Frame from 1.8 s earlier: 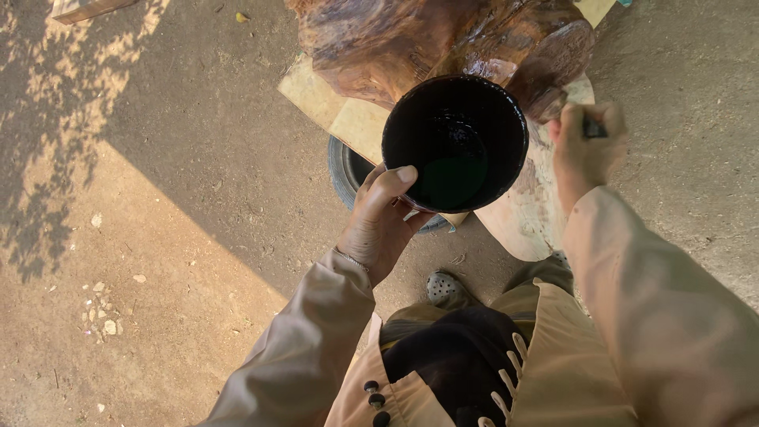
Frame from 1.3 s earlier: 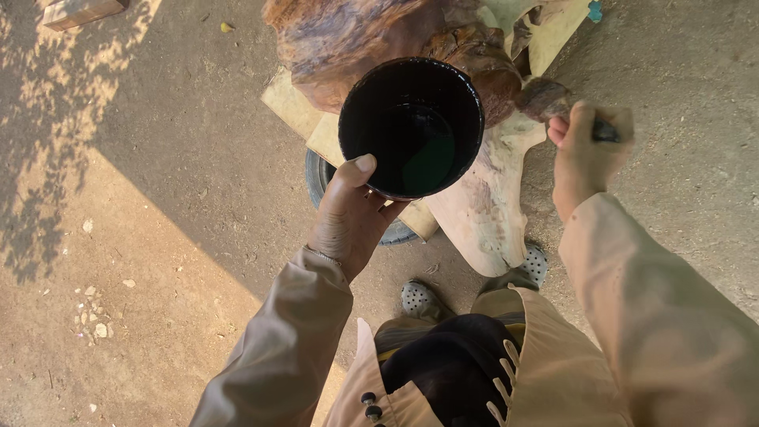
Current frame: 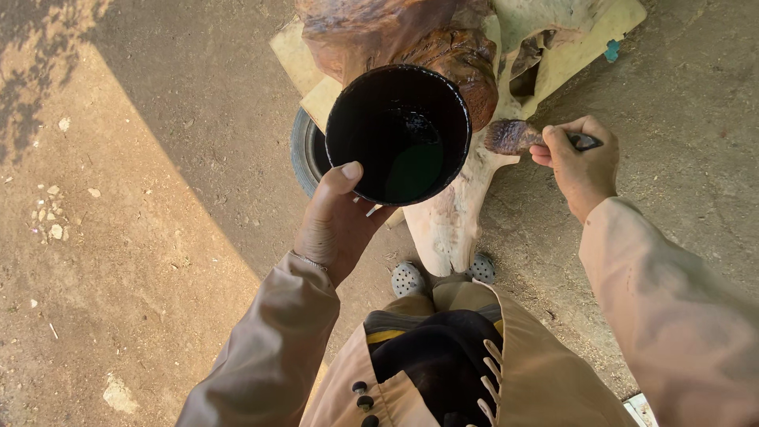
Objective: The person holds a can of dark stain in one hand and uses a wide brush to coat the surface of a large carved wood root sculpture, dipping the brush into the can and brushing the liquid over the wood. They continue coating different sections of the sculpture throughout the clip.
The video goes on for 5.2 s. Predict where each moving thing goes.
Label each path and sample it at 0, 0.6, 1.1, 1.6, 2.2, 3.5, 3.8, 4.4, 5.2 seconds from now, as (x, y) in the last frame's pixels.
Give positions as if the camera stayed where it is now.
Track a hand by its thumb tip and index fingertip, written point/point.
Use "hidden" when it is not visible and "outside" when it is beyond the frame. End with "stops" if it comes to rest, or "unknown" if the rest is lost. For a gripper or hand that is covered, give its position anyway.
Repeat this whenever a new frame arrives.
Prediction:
open can of dark stain: (397, 135) (369, 169) (329, 209) (330, 205) (336, 201) (335, 206) (344, 208) (359, 197) (521, 152)
wide paintbrush with dark handle: (540, 139) (505, 73) outside (403, 43) (390, 53) (411, 31) (419, 79) (487, 112) outside
left hand: (350, 170)/(373, 151) (315, 197)/(347, 166) (280, 239)/(310, 202) (281, 239)/(305, 201) (289, 235)/(312, 202) (287, 240)/(314, 204) (292, 240)/(315, 205) (305, 230)/(333, 190) (494, 193)/(483, 164)
right hand: (550, 119)/(555, 127) (498, 56)/(513, 61) (468, 1)/outside (378, 58)/(390, 41) (368, 61)/(382, 46) (392, 43)/(410, 33) (410, 81)/(425, 77) (483, 105)/(505, 110) outside

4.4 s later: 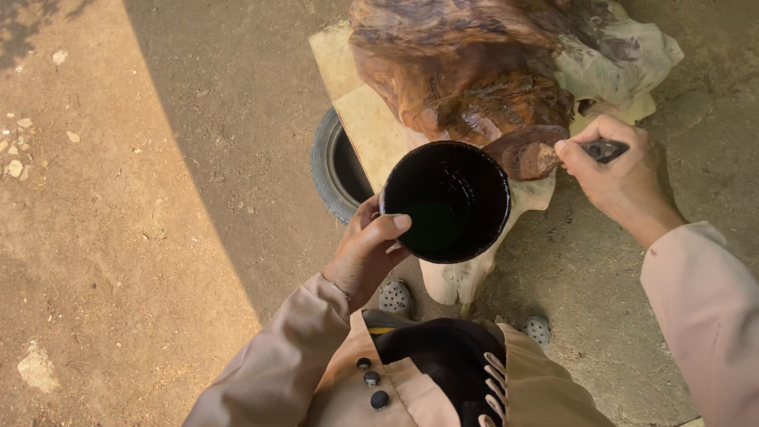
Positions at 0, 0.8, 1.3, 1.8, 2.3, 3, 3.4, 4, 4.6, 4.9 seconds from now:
open can of dark stain: (446, 202) (603, 194) (676, 182) (747, 134) outside outside outside outside outside outside
wide paintbrush with dark handle: (562, 154) outside outside outside outside outside outside outside outside outside
left hand: (400, 219)/(407, 191) (589, 223)/(558, 198) (668, 196)/(630, 182) (744, 145)/(697, 133) outside/(725, 41) outside/(666, 16) outside outside outside outside
right hand: (562, 147)/(579, 157) outside outside outside outside outside outside outside outside outside

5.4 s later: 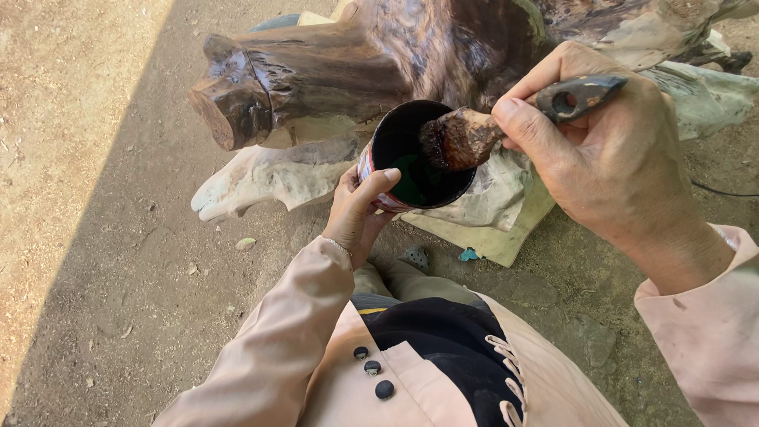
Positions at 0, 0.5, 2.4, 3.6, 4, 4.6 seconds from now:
open can of dark stain: (419, 155) (390, 168) (333, 153) (334, 151) (324, 150) (323, 151)
wide paintbrush with dark handle: (508, 122) (484, 143) hidden hidden hidden hidden
left hand: (388, 173)/(385, 155) (360, 187)/(363, 167) (300, 164)/(313, 160) (303, 161)/(314, 155) (295, 161)/(308, 155) (293, 165)/(310, 158)
right hand: (500, 106)/(509, 115) (480, 128)/(494, 135) unknown

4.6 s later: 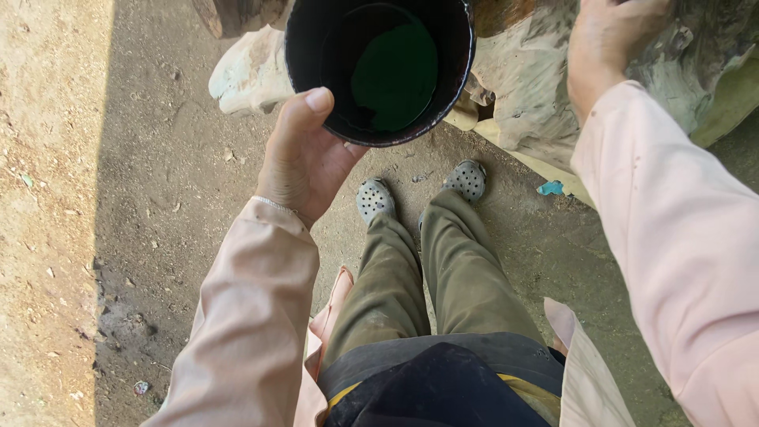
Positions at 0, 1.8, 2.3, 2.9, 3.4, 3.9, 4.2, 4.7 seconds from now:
open can of dark stain: (379, 57) (381, 39) (376, 33) (371, 32) (371, 44) (369, 40) (369, 39) (380, 41)
wide paintbrush with dark handle: hidden (520, 7) (518, 6) (543, 32) (558, 22) (534, 35) (519, 42) (495, 55)
left hand: (318, 95)/(354, 63) (312, 71)/(354, 37) (308, 66)/(350, 34) (302, 64)/(348, 31) (304, 70)/(354, 44) (299, 70)/(350, 40) (298, 74)/(349, 49) (309, 69)/(356, 31)
right hand: outside outside outside (558, 22)/(558, 24) (551, 22)/(562, 20) (560, 4)/(568, 13) (415, 71)/(423, 58) (480, 40)/(489, 31)

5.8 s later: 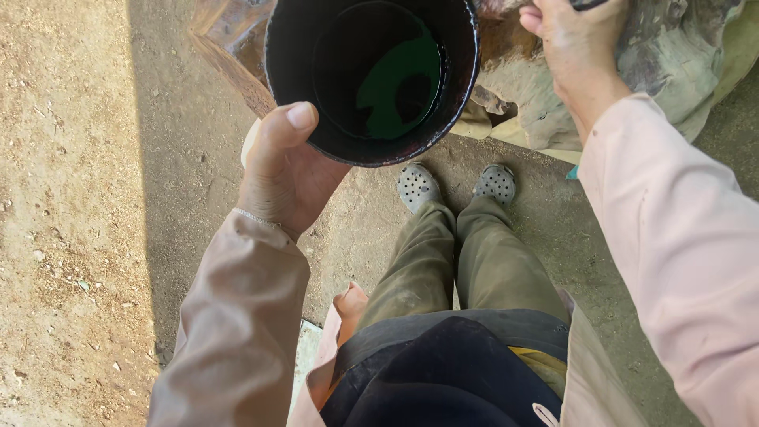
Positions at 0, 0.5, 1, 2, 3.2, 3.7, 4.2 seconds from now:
open can of dark stain: (371, 65) (332, 88) (316, 103) (335, 129) (392, 154) (372, 146) (368, 141)
wide paintbrush with dark handle: (548, 5) (458, 102) (450, 67) outside (509, 36) (505, 89) (480, 117)
left hand: (302, 109)/(351, 66) (275, 137)/(318, 81) (254, 160)/(303, 96) (277, 183)/(317, 123) (335, 201)/(355, 129) (318, 201)/(344, 128) (308, 200)/(333, 124)
right hand: outside (438, 97)/(451, 105) (451, 64)/(463, 69) outside (513, 16)/(523, 22) (459, 72)/(454, 74) (459, 78)/(464, 82)

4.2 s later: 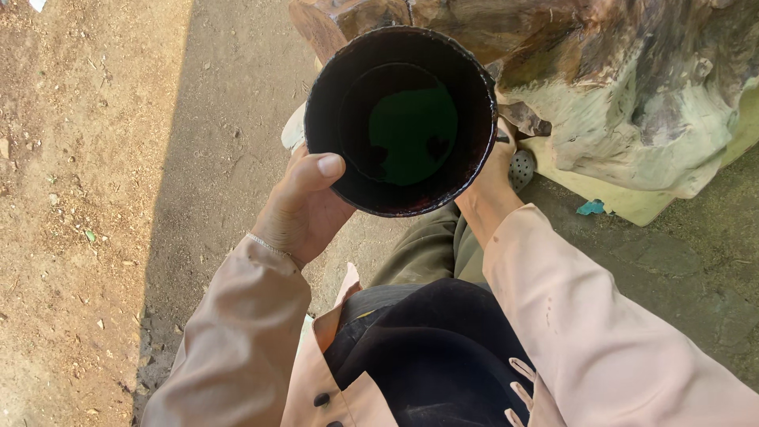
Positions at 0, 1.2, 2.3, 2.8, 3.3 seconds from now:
open can of dark stain: (401, 121) (404, 124) (411, 127) (410, 135) (413, 141)
wide paintbrush with dark handle: (500, 136) (505, 114) (557, 98) (553, 100) (577, 96)
left hand: (339, 157)/(369, 105) (348, 155)/(379, 106) (352, 158)/(385, 115) (345, 165)/(380, 122) (351, 170)/(386, 127)
right hand: (487, 96)/(491, 101) (485, 96)/(493, 107) (576, 90)/(575, 94) (569, 79)/(562, 81) (574, 80)/(586, 79)

